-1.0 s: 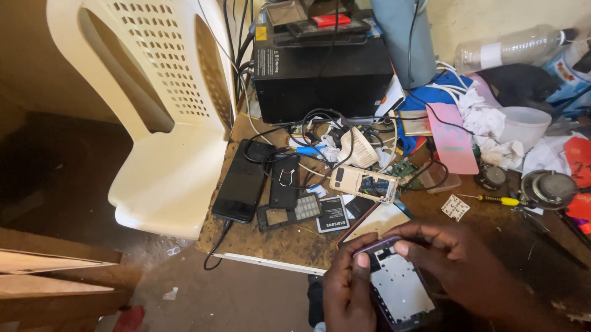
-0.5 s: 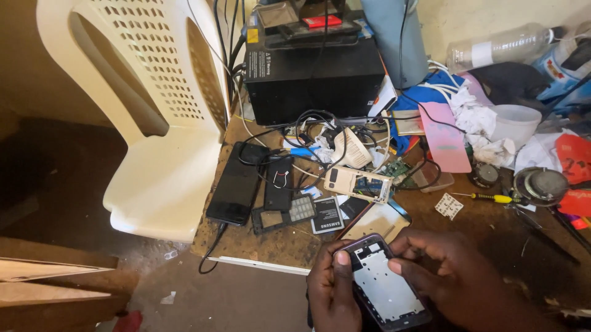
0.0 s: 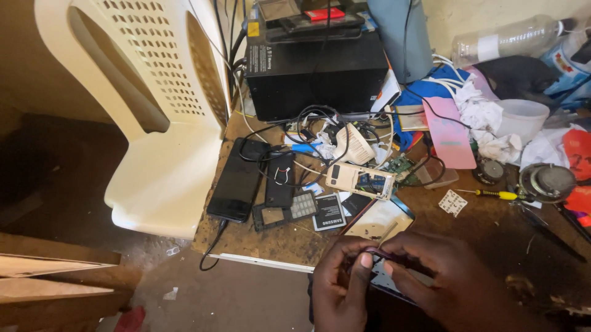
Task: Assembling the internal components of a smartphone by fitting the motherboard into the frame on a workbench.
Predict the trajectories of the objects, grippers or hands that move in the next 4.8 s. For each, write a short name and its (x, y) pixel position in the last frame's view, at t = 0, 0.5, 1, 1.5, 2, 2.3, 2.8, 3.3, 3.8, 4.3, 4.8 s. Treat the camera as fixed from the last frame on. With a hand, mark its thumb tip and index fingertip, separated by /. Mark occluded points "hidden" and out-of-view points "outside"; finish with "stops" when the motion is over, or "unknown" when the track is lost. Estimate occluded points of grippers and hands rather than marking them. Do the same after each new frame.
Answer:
purple smartphone frame with silver plate: (390, 275) (388, 277) (382, 283) (394, 277) (397, 276) (392, 271) (392, 269) (393, 269) (403, 252) (403, 253) (387, 275)
left hand: (364, 252)/(377, 247) (367, 255)/(379, 252) (358, 257)/(369, 255) (356, 248)/(365, 240) (361, 248)/(379, 242) (362, 251)/(379, 245) (343, 245)/(354, 242) (343, 246)/(354, 242) (348, 251)/(367, 257) (352, 252)/(365, 243) (366, 251)/(366, 232)
right hand: (388, 267)/(380, 259) (382, 266)/(389, 269) (371, 267)/(383, 276) (392, 270)/(383, 262) (384, 261)/(382, 260) (385, 260)/(379, 259) (408, 263)/(394, 248) (404, 252)/(393, 254) (437, 246)/(416, 225) (442, 246)/(429, 228) (398, 269)/(397, 239)

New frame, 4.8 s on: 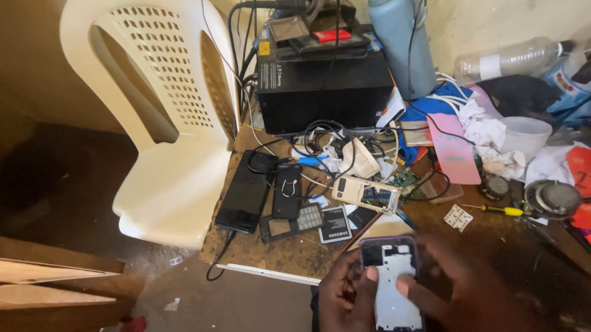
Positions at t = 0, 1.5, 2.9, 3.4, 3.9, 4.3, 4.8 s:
purple smartphone frame with silver plate: (392, 290) (424, 286) (401, 294) (395, 292) (396, 306) stops
left hand: (371, 264)/(371, 246) (387, 291)/(405, 261) (379, 276)/(388, 284) (374, 279)/(376, 275) (375, 285)/(382, 286) (376, 289)/(387, 281) (379, 290)/(388, 282)
right hand: (403, 284)/(401, 253) (423, 230)/(418, 234) (392, 278)/(385, 273) (386, 269)/(382, 272) (396, 289)/(389, 279) (397, 292)/(389, 284) (397, 295)/(395, 291)

